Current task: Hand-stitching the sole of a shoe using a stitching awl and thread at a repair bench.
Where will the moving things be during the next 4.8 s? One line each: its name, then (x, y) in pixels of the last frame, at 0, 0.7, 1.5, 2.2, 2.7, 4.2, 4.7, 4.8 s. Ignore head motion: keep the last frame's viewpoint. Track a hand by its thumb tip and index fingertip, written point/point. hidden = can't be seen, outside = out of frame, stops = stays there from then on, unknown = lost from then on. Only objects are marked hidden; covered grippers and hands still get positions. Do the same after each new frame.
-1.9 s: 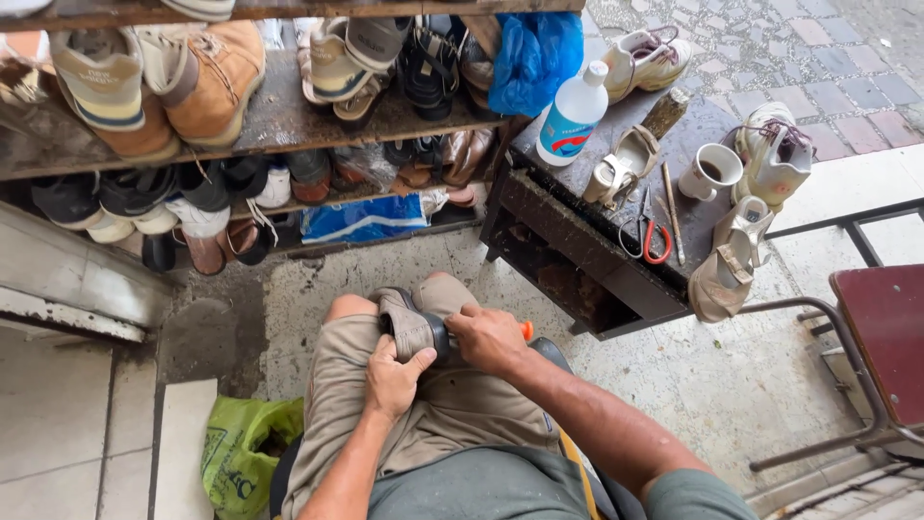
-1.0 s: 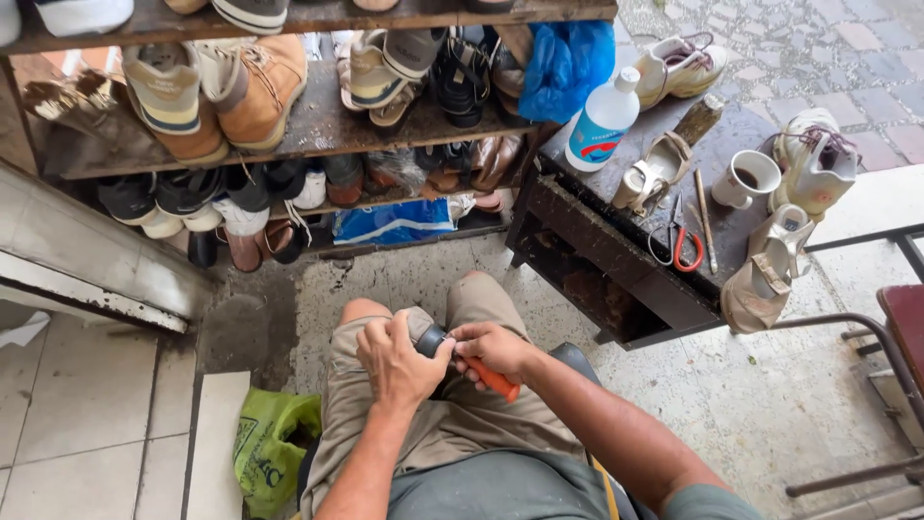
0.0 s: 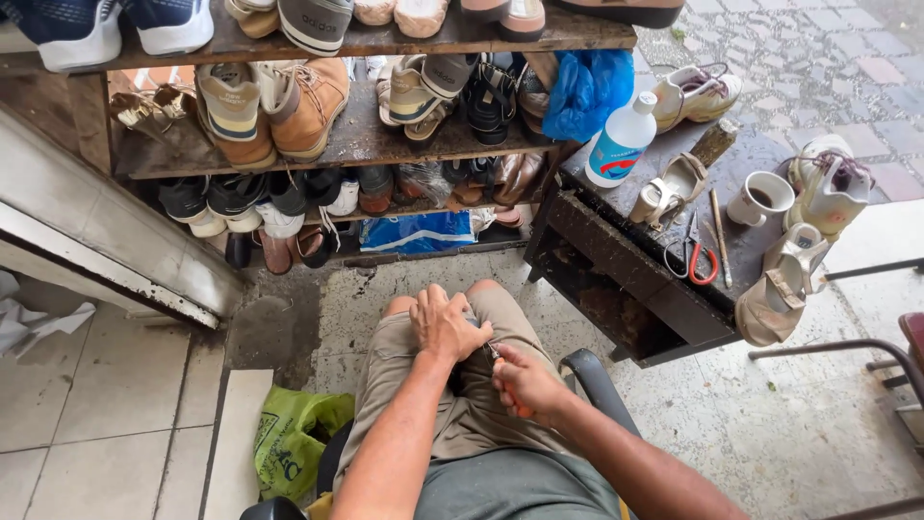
taupe leather shoe with black sole: (468, 318) (468, 316) (458, 342) (446, 341) (447, 334) (446, 335) (448, 324) (450, 327)
orange-handled stitching awl: (498, 360) (504, 352) (492, 420) (540, 429) stops
left hand: (485, 325)/(463, 315) (487, 321)/(464, 311) (467, 312)/(455, 316) (429, 320)/(424, 332) (446, 323)/(424, 318) (401, 338)/(397, 318) (474, 337)/(462, 319) (473, 336)/(455, 315)
right hand: (500, 368)/(491, 348) (515, 386)/(506, 347) (507, 425)/(491, 409) (520, 322)/(528, 315) (514, 309)/(523, 299) (534, 326)/(518, 302) (495, 350)/(501, 334) (500, 364)/(500, 346)

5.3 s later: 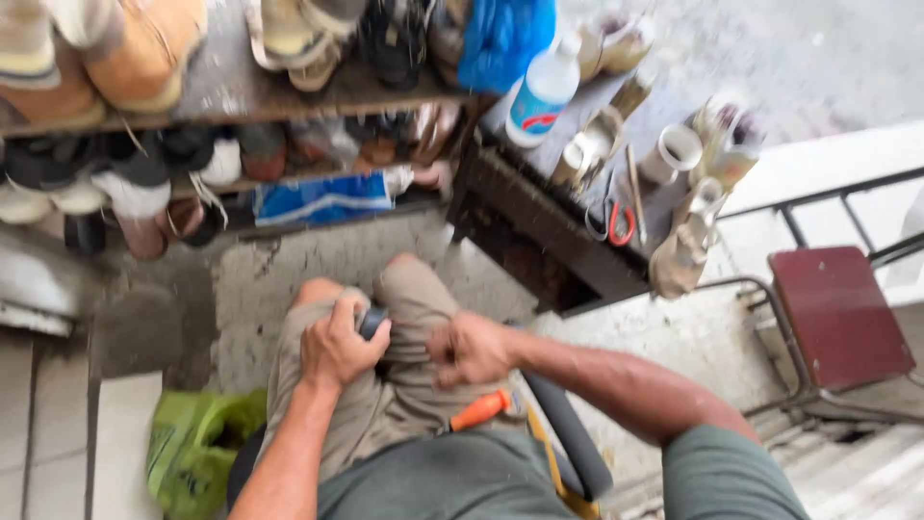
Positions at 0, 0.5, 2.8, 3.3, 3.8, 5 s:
taupe leather shoe with black sole: (367, 318) (372, 321) (361, 330) (368, 325) (354, 343) (363, 349)
orange-handled stitching awl: (475, 413) (475, 413) (475, 413) (467, 416) (444, 381) (449, 378)
brown stitching thread: hidden hidden (296, 347) (333, 363) (383, 385) (383, 385)
right hand: (438, 378)/(450, 368) (459, 400)/(472, 385) (540, 275)/(540, 258) (473, 428)/(468, 405) (450, 399)/(436, 372) (464, 383)/(443, 373)

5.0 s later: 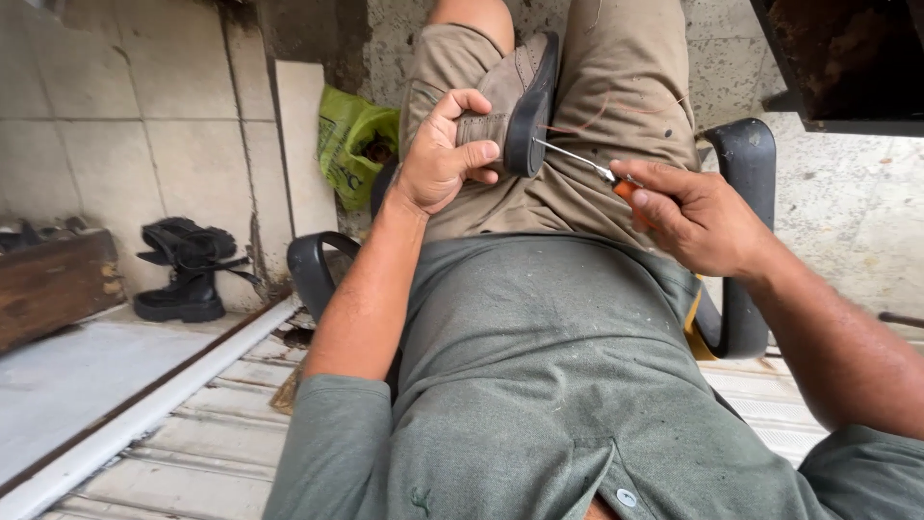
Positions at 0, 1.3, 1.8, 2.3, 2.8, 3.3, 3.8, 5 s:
taupe leather shoe with black sole: (515, 104) (509, 169) (509, 168) (511, 156) (516, 172) (511, 156) (514, 150) (506, 134)
orange-handled stitching awl: (618, 182) (598, 234) (584, 239) (583, 232) (629, 243) (590, 231) (581, 223) (558, 188)
left hand: (499, 151)/(485, 116) (508, 224)/(490, 192) (505, 221)/(491, 191) (505, 213)/(498, 179) (511, 214)/(493, 160) (514, 212)/(489, 152) (514, 201)/(490, 143) (504, 176)/(491, 123)
right hand: (637, 196)/(611, 170) (621, 254)/(599, 228) (596, 252)/(582, 227) (582, 239)/(567, 217) (653, 250)/(622, 233) (618, 253)/(596, 228) (590, 239)/(576, 228) (573, 206)/(561, 197)

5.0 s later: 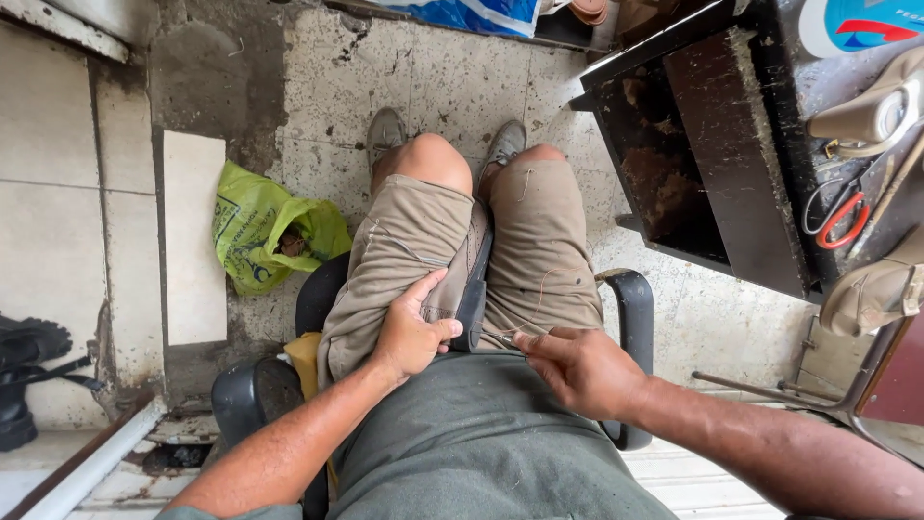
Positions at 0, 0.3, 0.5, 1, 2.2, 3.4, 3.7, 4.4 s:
taupe leather shoe with black sole: (462, 282) (465, 282) (467, 281) (465, 275) (493, 224) (469, 236) (482, 241) (528, 218)
orange-handled stitching awl: (517, 342) (522, 340) (518, 342) (514, 337) (579, 292) (513, 275) (558, 268) (644, 256)
left hand: (465, 324)/(447, 270) (463, 325)/(446, 270) (456, 326)/(446, 269) (451, 317)/(438, 264) (494, 263)/(476, 209) (461, 266)/(456, 234) (493, 265)/(468, 233) (546, 223)/(502, 202)
right hand: (529, 357)/(516, 346) (526, 358)/(515, 349) (531, 356)/(518, 350) (530, 352)/(514, 340) (576, 327)/(550, 266) (530, 297)/(515, 274) (522, 273)/(532, 275) (566, 230)/(565, 226)

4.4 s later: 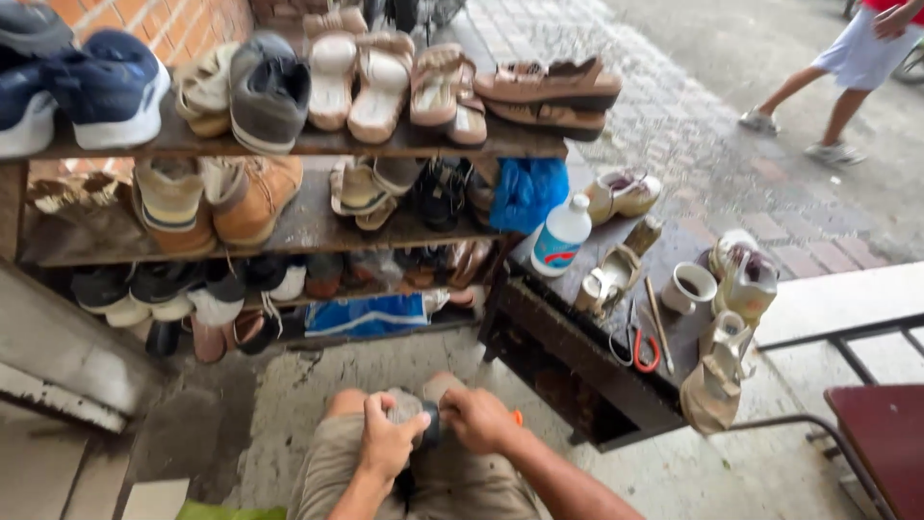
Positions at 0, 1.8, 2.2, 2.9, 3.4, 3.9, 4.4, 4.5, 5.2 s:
taupe leather shoe with black sole: (414, 415) (411, 405) (407, 407) (439, 417) (445, 405) (454, 409) (464, 414) (461, 406) (365, 388)
orange-handled stitching awl: (511, 417) (536, 393) (532, 402) (531, 412) (522, 413) (535, 412) (568, 413) (589, 411) outside
brown stitching thread: hidden hidden hidden hidden hidden hidden (468, 423) (466, 425) (428, 407)
left hand: (426, 412)/(393, 409) (331, 393)/(345, 382) (377, 355)/(393, 345) (394, 440)/(393, 405) (401, 415)/(384, 413) unknown
right hand: (446, 416)/(447, 415) (449, 411)/(445, 408) (455, 396)/(447, 393) (459, 419)/(446, 414) (449, 422)/(442, 415) (437, 423)/(457, 422) (472, 433)/(503, 423) (489, 428)/(514, 419) (455, 444)/(461, 437)

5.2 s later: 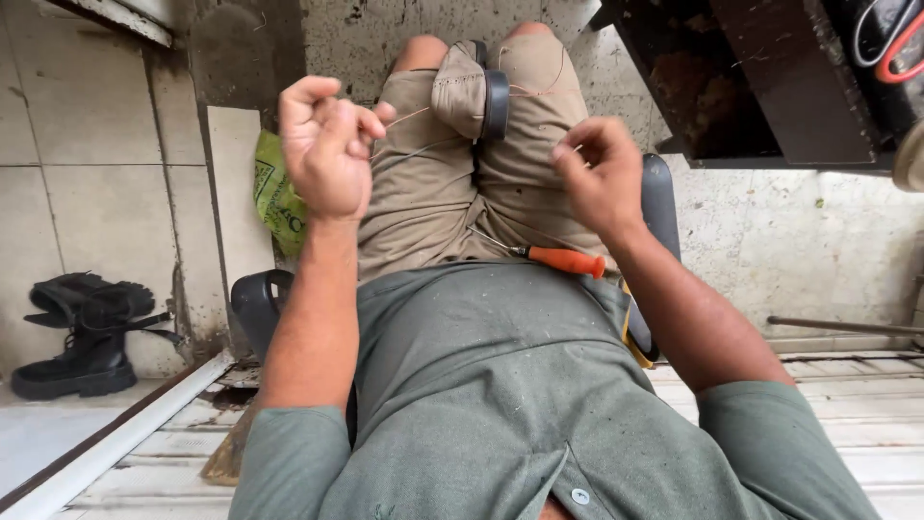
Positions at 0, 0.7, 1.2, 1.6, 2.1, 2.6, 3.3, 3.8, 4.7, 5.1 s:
taupe leather shoe with black sole: (471, 94) (471, 94) (471, 94) (471, 94) (471, 94) (471, 94) (471, 94) (471, 94) (514, 73) (487, 84)
brown stitching thread: (531, 92) (559, 90) (567, 91) (550, 95) (574, 65) (564, 67) (554, 68) (552, 71) (581, 68) (569, 79)
left hand: (348, 104)/(339, 87) (542, 109)/(542, 87) (566, 68)/(565, 66) (430, 12)/(424, 10) (562, 78)/(547, 94) (560, 74)/(550, 85) (545, 67)/(537, 81) (541, 63)/(537, 72) (506, 110)/(485, 73) (518, 130)/(476, 68)
right hand: (557, 151)/(568, 145) (590, 61)/(611, 66) (552, 107)/(556, 53) (580, 76)/(597, 49) (592, 39)/(611, 23) (573, 56)/(606, 24) (563, 56)/(591, 37) (570, 70)/(593, 53) (608, 110)/(648, 31) (558, 179)/(571, 136)

